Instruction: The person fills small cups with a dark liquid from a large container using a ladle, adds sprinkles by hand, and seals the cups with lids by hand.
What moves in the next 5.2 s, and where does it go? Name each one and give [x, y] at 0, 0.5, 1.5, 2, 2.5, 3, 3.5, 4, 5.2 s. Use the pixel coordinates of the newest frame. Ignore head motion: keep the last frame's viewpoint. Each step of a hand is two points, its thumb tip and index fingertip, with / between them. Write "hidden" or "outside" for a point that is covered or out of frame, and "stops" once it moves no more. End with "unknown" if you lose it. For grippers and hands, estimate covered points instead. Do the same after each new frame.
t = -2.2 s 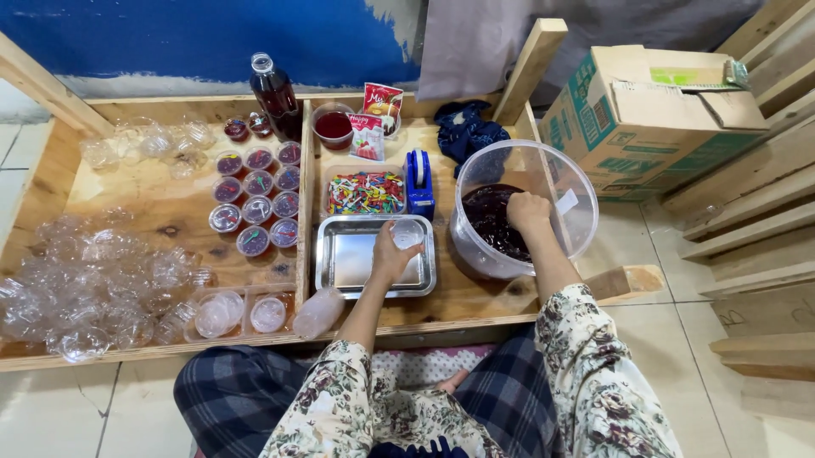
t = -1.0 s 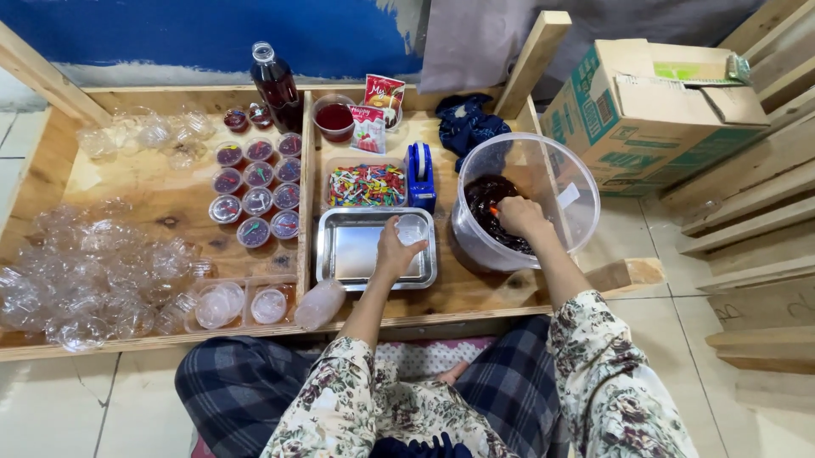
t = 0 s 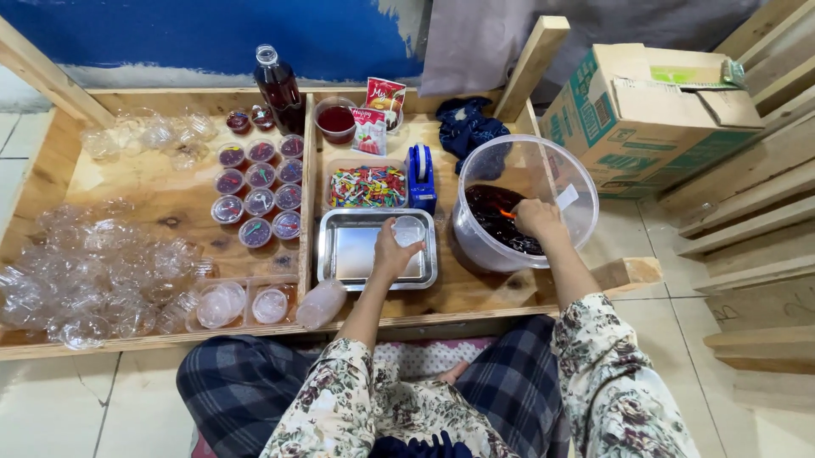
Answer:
small clear plastic cup: [407, 232] [408, 230] [386, 207] [388, 217] [389, 222] [395, 225] [407, 222] stops
orange plastic ladle: [508, 214] [526, 221] [505, 214] [485, 223] [511, 203] [526, 208] [530, 193] [452, 212] [504, 221]
left hand: [425, 244]/[394, 219] [425, 243]/[395, 218] [408, 218]/[374, 196] [407, 228]/[375, 206] [408, 234]/[376, 212] [412, 236]/[380, 214] [426, 233]/[393, 208] stops
right hand: [521, 216]/[515, 217] [537, 214]/[537, 215] [511, 213]/[515, 216] [492, 223]/[487, 216] [525, 198]/[525, 200] [565, 199]/[555, 202] [596, 194]/[582, 193] [488, 220]/[478, 218] [525, 210]/[520, 215]

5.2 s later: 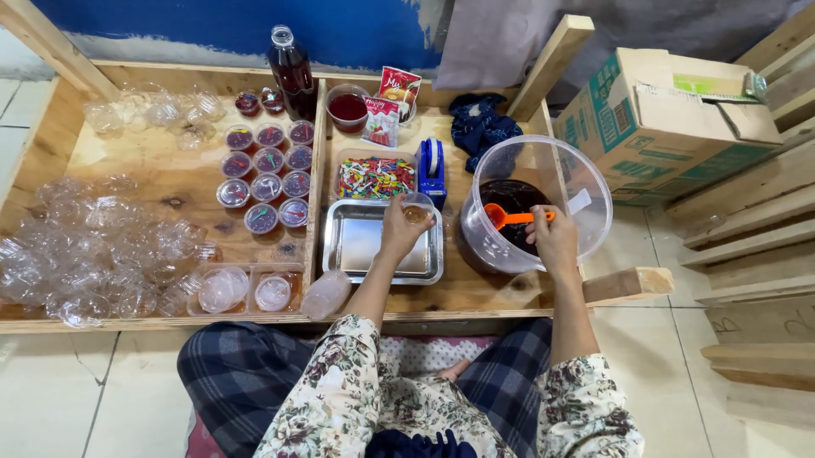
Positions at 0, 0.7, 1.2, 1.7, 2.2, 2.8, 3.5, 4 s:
orange plastic ladle: [516, 218] [542, 203] [471, 209] [452, 219] [531, 207] [537, 216] [478, 209] [458, 216]
right hand: [538, 208]/[532, 212] [624, 200]/[600, 205] [516, 212]/[503, 214] [471, 253]/[466, 245] [560, 212]/[552, 211] [599, 214]/[583, 215] [526, 213]/[513, 213] [484, 245]/[476, 238]

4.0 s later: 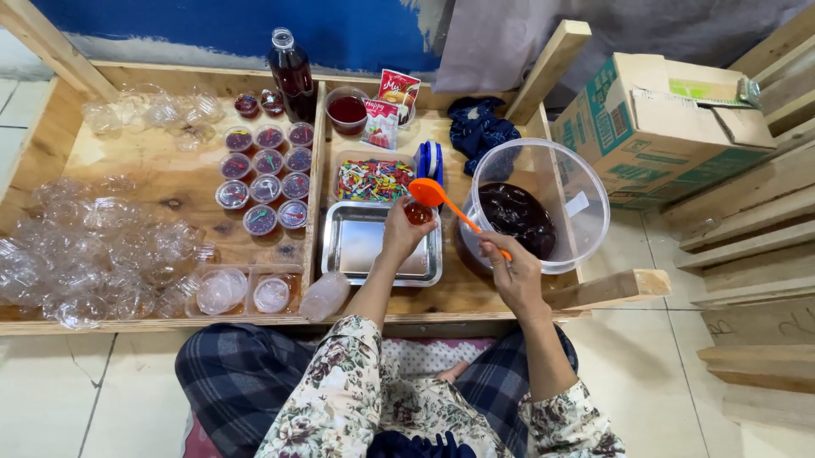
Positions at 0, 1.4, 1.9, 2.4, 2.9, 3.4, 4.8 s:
small clear plastic cup: [419, 212] [424, 214] [420, 214] [415, 213] [411, 215] [400, 227] [384, 225]
orange plastic ladle: [458, 214] [547, 207] [483, 212] [457, 217] [445, 226] [435, 242] [406, 249]
left hand: [438, 227]/[407, 199] [443, 227]/[413, 200] [442, 227]/[412, 199] [435, 228]/[404, 201] [430, 229]/[399, 203] [417, 238]/[388, 215] [395, 229]/[371, 212]
right hand: [484, 243]/[476, 236] [620, 212]/[605, 212] [539, 213]/[523, 213] [492, 241]/[482, 236] [460, 268]/[456, 260] [437, 271]/[436, 262] [399, 232]/[398, 217]

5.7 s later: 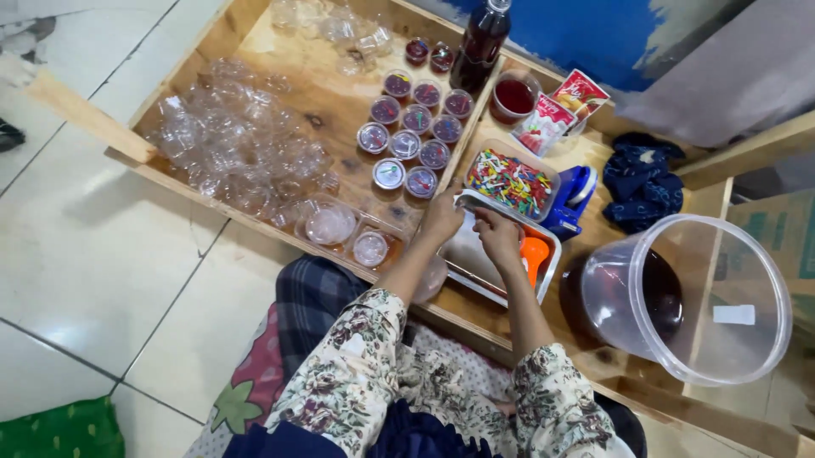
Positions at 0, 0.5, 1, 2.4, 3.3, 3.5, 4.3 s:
small clear plastic cup: [516, 234] [516, 234] [516, 234] [516, 234] [511, 238] [508, 240] [497, 254]
round clear plastic lid: [371, 248] [371, 248] [393, 248] [478, 229] [520, 234] [517, 236] [505, 252]
left hand: [462, 208]/[462, 191] [375, 238]/[376, 226] [378, 242]/[379, 231] [465, 230]/[465, 214] [517, 248]/[517, 221] [513, 249]/[514, 223] [493, 250]/[494, 241]
right hand: [479, 224]/[476, 211] [399, 235]/[387, 228] [405, 240]/[394, 233] [496, 239]/[500, 218] [536, 236]/[534, 225] [536, 243]/[531, 229] [513, 250]/[518, 245]

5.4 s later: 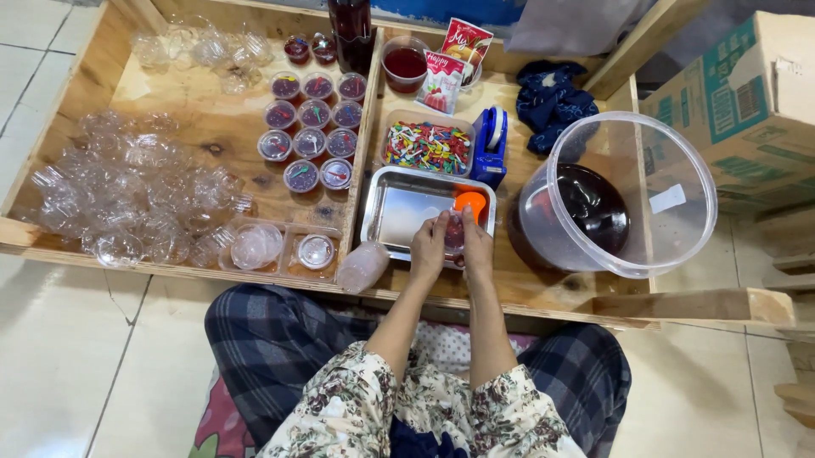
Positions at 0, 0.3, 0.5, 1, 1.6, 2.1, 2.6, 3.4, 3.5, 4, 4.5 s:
small clear plastic cup: [453, 234] [456, 233] [456, 232] [450, 237] [455, 231] [450, 237] [454, 234] [454, 231] [453, 235] [451, 227] [441, 205]
round clear plastic lid: [453, 230] [456, 228] [457, 228] [450, 232] [456, 226] [451, 233] [454, 230] [454, 229] [453, 232] [451, 225] [441, 204]
left hand: [447, 213]/[449, 225] [450, 211]/[450, 229] [452, 208]/[451, 223] [439, 209]/[439, 239] [439, 205]/[440, 225] [447, 212]/[437, 236] [451, 214]/[440, 235] [446, 212]/[444, 235] [446, 213]/[442, 237] [446, 210]/[442, 229] [435, 190]/[431, 213]
right hand: [465, 206]/[454, 228] [468, 206]/[458, 226] [470, 205]/[458, 223] [462, 204]/[459, 223] [472, 206]/[461, 219] [459, 210]/[451, 229] [471, 210]/[455, 225] [468, 206]/[453, 223] [463, 207]/[451, 223] [464, 203]/[448, 227] [456, 181]/[443, 204]

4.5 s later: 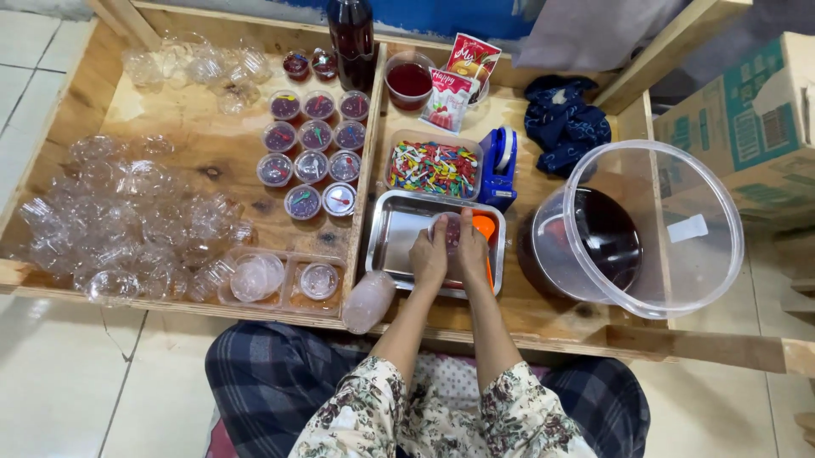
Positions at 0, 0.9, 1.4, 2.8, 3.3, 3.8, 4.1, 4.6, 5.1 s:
small clear plastic cup: [451, 235] [420, 216] [405, 211] [355, 219] [389, 201] [341, 209] [289, 210] [267, 210] [260, 206]
round clear plastic lid: [451, 232] [418, 212] [403, 207] [354, 215] [389, 198] [339, 207] [288, 206] [266, 207] [259, 204]
tiny blue plastic spoon: hidden hidden [444, 174] [364, 210] [393, 199] [342, 209] [289, 208] [267, 208] [259, 205]
left hand: [445, 217]/[440, 238] [411, 198]/[408, 222] [393, 194]/[396, 217] [343, 205]/[353, 224] [381, 185]/[384, 206] [324, 192]/[333, 211] [262, 212]/[267, 212] [262, 217]/[255, 215] [267, 215]/[261, 210]
right hand: [467, 210]/[452, 230] [450, 206]/[446, 194] [439, 179]/[443, 176] [376, 205]/[382, 204] [441, 170]/[456, 159] [344, 197]/[350, 191] [299, 204]/[309, 199] [264, 197]/[276, 200] [253, 200]/[266, 196]

